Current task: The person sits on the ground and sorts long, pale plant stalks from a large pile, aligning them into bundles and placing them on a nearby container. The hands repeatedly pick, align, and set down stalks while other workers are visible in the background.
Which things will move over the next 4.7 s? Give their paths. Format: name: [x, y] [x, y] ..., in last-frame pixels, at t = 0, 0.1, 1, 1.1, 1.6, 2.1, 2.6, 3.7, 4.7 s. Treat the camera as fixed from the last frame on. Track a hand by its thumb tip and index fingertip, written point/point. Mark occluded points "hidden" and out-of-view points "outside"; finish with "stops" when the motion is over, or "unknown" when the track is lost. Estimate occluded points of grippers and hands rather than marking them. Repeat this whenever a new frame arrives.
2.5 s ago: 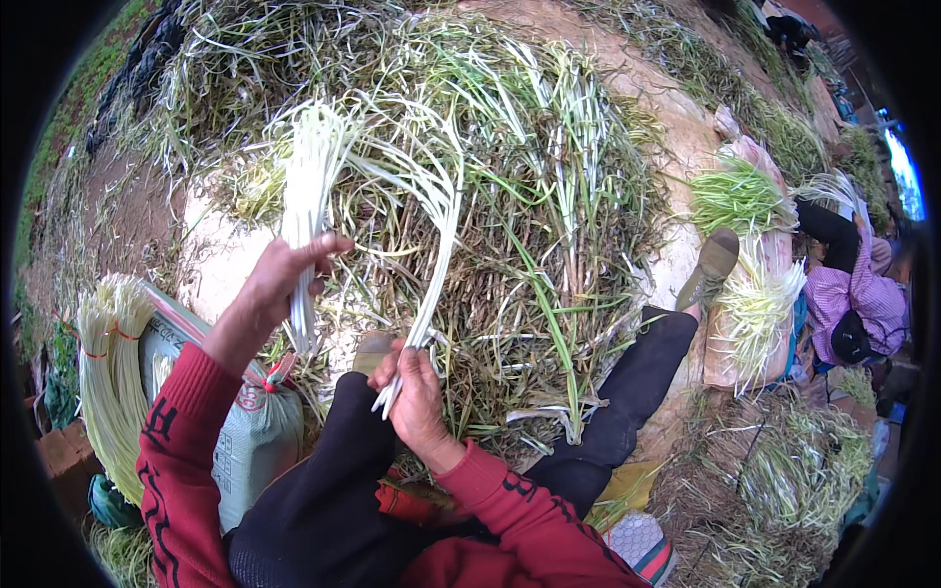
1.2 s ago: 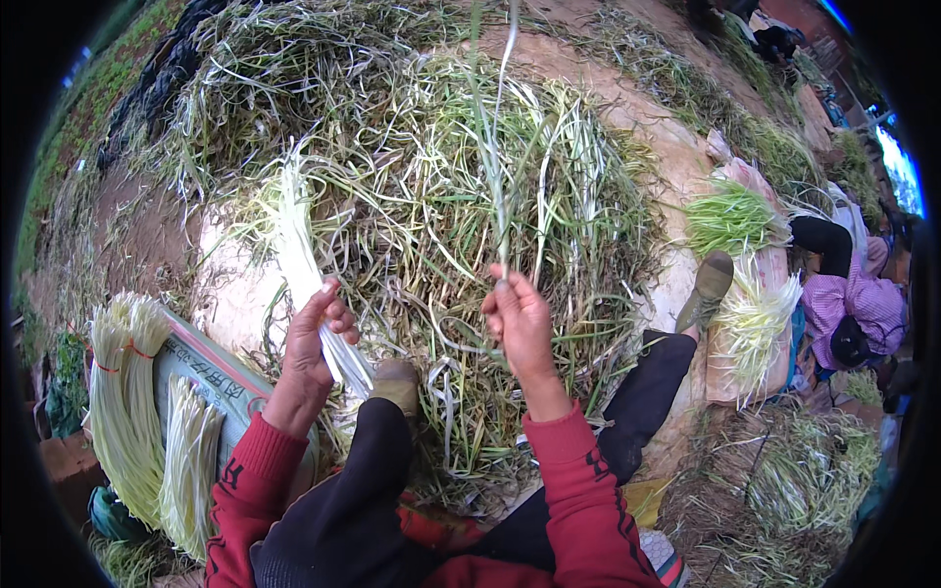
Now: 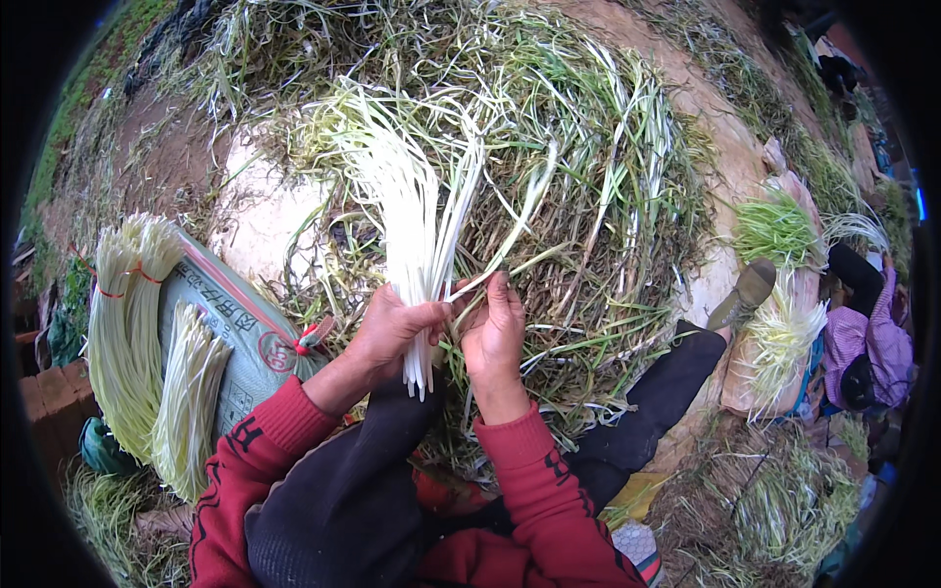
bundle of pale peeled stalks: [415, 243] [414, 243] [248, 139] [277, 159] [404, 210] [427, 223] [467, 216] [491, 237] [434, 224]
pale stalk with green leaves: [518, 228] [545, 287] hidden hidden hidden hidden hidden hidden hidden
long leafy stalks: hidden hidden [599, 211] [599, 211] [556, 229] [516, 256] [531, 264] [556, 257] [486, 245]
left hand: [453, 305]/[450, 300] [446, 305]/[445, 297] [268, 163]/[279, 149] [297, 189]/[308, 171] [433, 269]/[431, 252] [464, 283]/[455, 276] [486, 283]/[479, 273] [514, 314]/[509, 296] [460, 271]/[460, 248]
right hand: [501, 274]/[484, 283] [515, 284]/[497, 291] [495, 442]/[499, 415] [560, 332]/[564, 321] [531, 283]/[535, 280] [466, 376]/[473, 366] [482, 380]/[485, 368] [531, 289]/[524, 290] [481, 417]/[481, 403]

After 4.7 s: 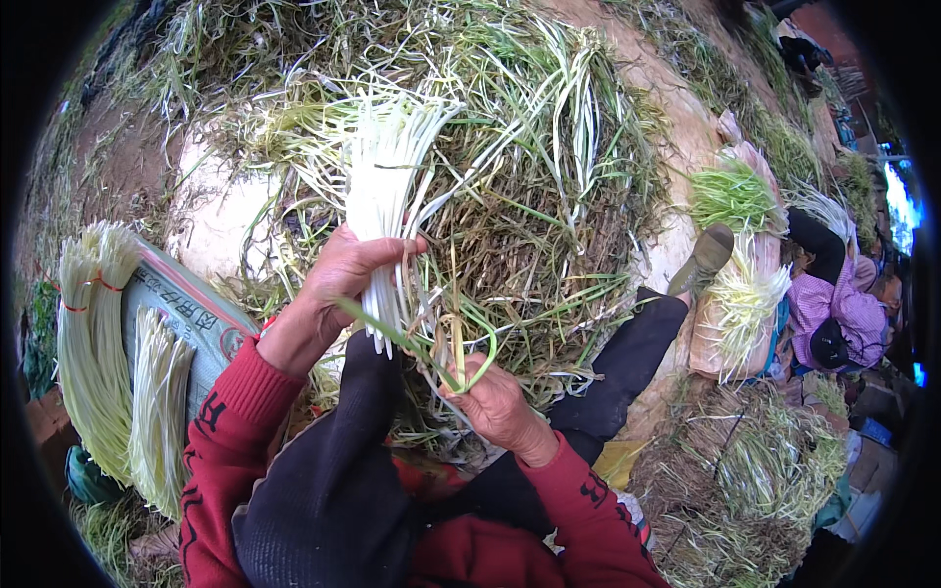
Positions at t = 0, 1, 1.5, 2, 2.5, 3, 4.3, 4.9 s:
bundle of pale peeled stalks: [382, 198] [285, 90] [308, 97] [403, 190] [386, 170] [472, 215] [341, 157] [329, 172]
long leafy stalks: [434, 209] [332, 157] [419, 170] hidden hidden hidden hidden hidden
long pale stalk: hidden hidden hidden [563, 152] [543, 182] [529, 217] [400, 154] [751, 227]
left hand: [411, 243]/[409, 222] [315, 99]/[334, 102] [340, 114]/[338, 112] [415, 268]/[418, 261] [433, 235]/[427, 230] [495, 290]/[493, 287] [382, 189]/[372, 183] [356, 215]/[362, 208]
right hand: [446, 392]/[444, 378] [357, 275]/[335, 264] [456, 297]/[438, 294] [409, 324]/[411, 307] [527, 270]/[527, 275] [488, 329]/[489, 330] [554, 386]/[559, 372] [673, 260]/[653, 249]

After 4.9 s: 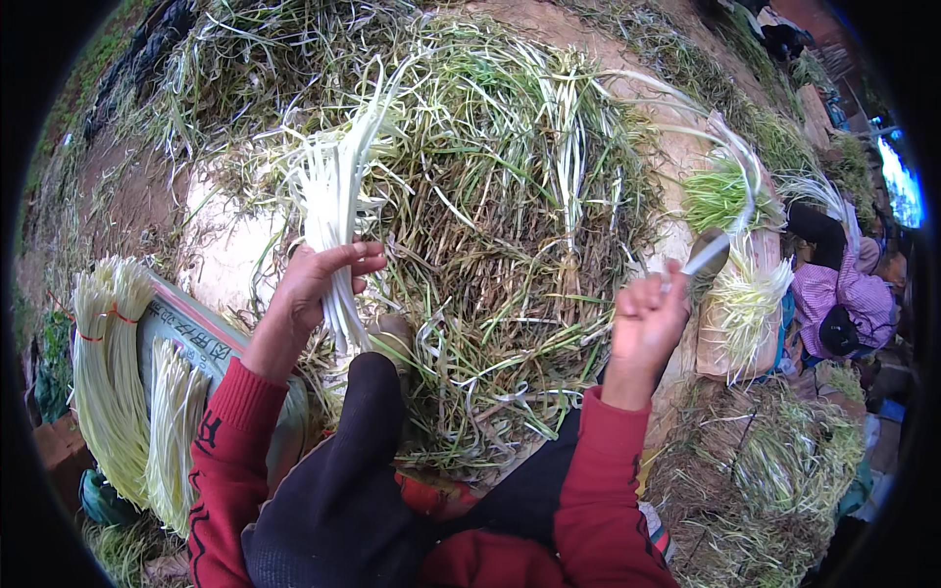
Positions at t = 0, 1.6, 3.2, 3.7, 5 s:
bundle of pale peeled stalks: [332, 209] [374, 263] [364, 263] [198, 187] [420, 236]
left hand: [360, 248]/[365, 241] [374, 342]/[371, 336] [354, 359]/[351, 353] [220, 207]/[232, 191] [466, 306]/[457, 306]
right hand: [662, 269]/[641, 260] [416, 307]/[423, 294] [402, 279]/[409, 273] [483, 328]/[495, 303] [467, 358]/[473, 349]

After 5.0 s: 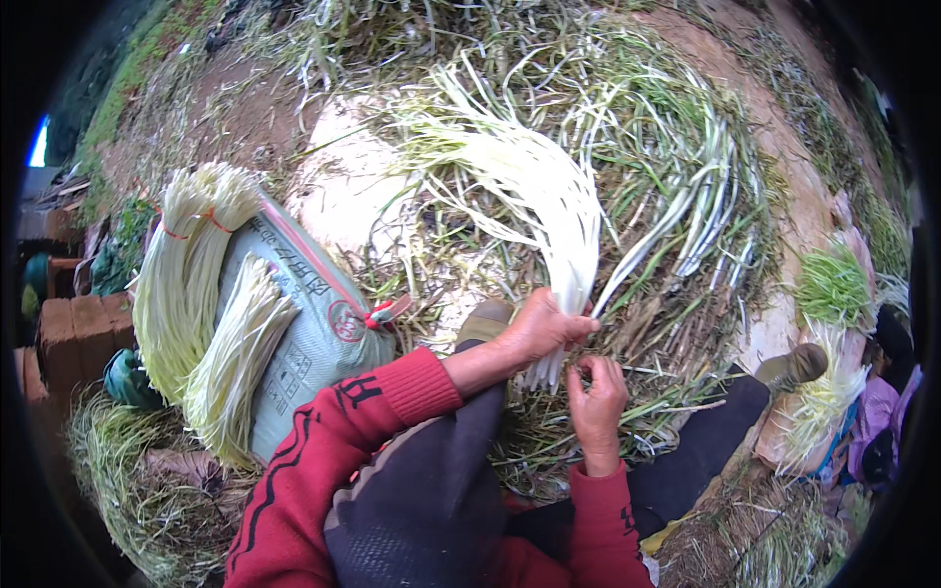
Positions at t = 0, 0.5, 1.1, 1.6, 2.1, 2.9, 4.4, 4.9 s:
bundle of pale peeled stalks: [566, 235] [525, 233] [476, 203] [452, 196] [489, 173] [562, 248] [531, 237] [551, 254]
pale stalk with green leaves: [635, 257] [570, 234] [535, 286] [555, 308] [528, 302] hidden hidden hidden
long leafy stalks: hidden hidden hidden hidden [707, 207] [604, 255] [586, 257] [576, 251]
left hand: [591, 320]/[582, 317] [553, 296]/[544, 294] [504, 238]/[515, 239] [478, 230]/[479, 231] [510, 214]/[512, 208] [578, 327]/[572, 315] [544, 315]/[539, 310] [558, 330]/[553, 321]
right hand: [570, 370]/[580, 363] [580, 375]/[570, 372] [549, 422]/[566, 362] [682, 406]/[659, 401] [673, 262]/[685, 272] [561, 371]/[572, 366] [545, 318]/[545, 324] [550, 350]/[557, 348]

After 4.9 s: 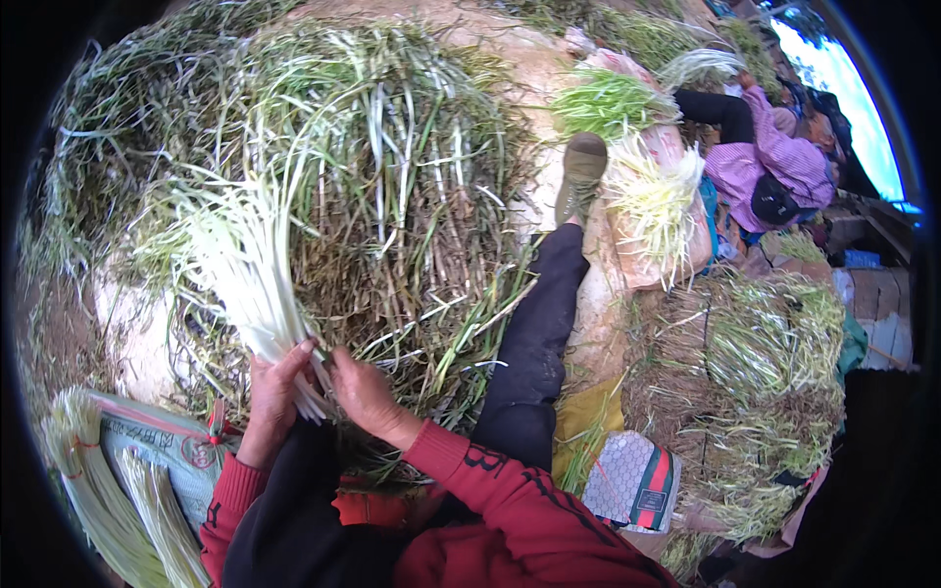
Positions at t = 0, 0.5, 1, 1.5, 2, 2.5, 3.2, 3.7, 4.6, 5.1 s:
bundle of pale peeled stalks: [260, 294] [144, 290] [164, 283] [179, 278] [258, 291] [229, 301] [237, 307] [157, 134] outside [410, 553]
long leafy stalks: [285, 272] [255, 345] [259, 318] [259, 311] hidden hidden hidden hidden hidden hidden
left hand: [309, 348]/[305, 343] [169, 295]/[174, 290] [190, 285]/[198, 281] [211, 281]/[216, 276] [303, 329]/[305, 324] [270, 323]/[271, 322] [268, 334]/[270, 327] [162, 318]/[162, 312] unknown
right hand: [332, 363]/[336, 357] [436, 430]/[438, 427] [402, 340]/[402, 311] [343, 388]/[330, 384] [328, 361]/[325, 365] [405, 406]/[396, 386] [321, 404]/[309, 382] [333, 568]/[290, 521] [388, 547]/[395, 539] [414, 520]/[423, 509]

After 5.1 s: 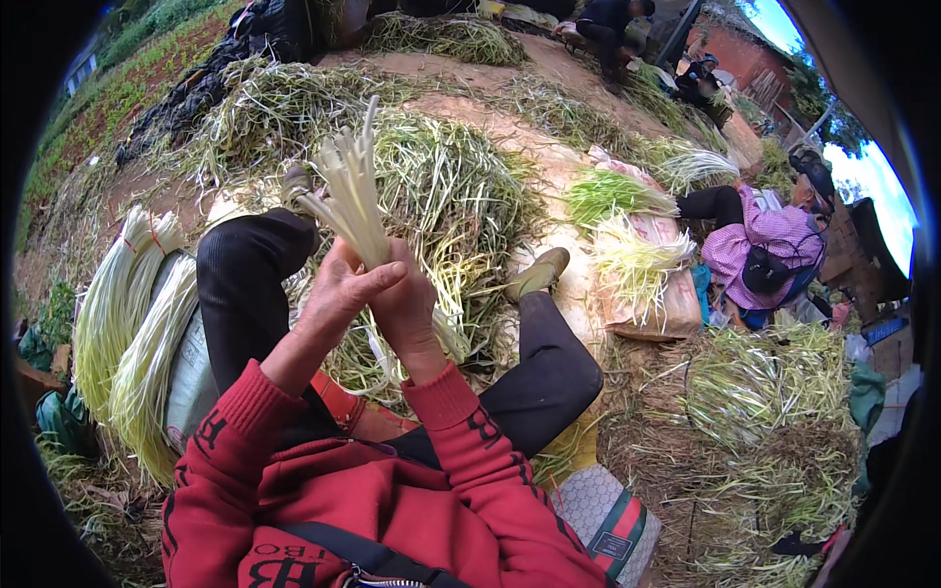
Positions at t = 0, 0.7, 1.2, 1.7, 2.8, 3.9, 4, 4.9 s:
bundle of pale peeled stalks: [370, 243] [321, 244] [343, 262] [323, 163] [216, 287] [188, 262] [193, 258] [209, 260]
left hand: [391, 257]/[374, 221] [344, 237]/[348, 235] [369, 246]/[373, 231] [312, 106]/[310, 117] [116, 301]/[122, 310] [106, 259]/[113, 267] [112, 259]/[118, 266] [134, 255]/[140, 265]
right hand: [379, 263]/[389, 252] [323, 136]/[335, 102] [342, 156]/[340, 140] [332, 235]/[373, 160] [342, 304]/[340, 292] [272, 252]/[267, 242] [280, 250]/[276, 239] [280, 209]/[276, 207]

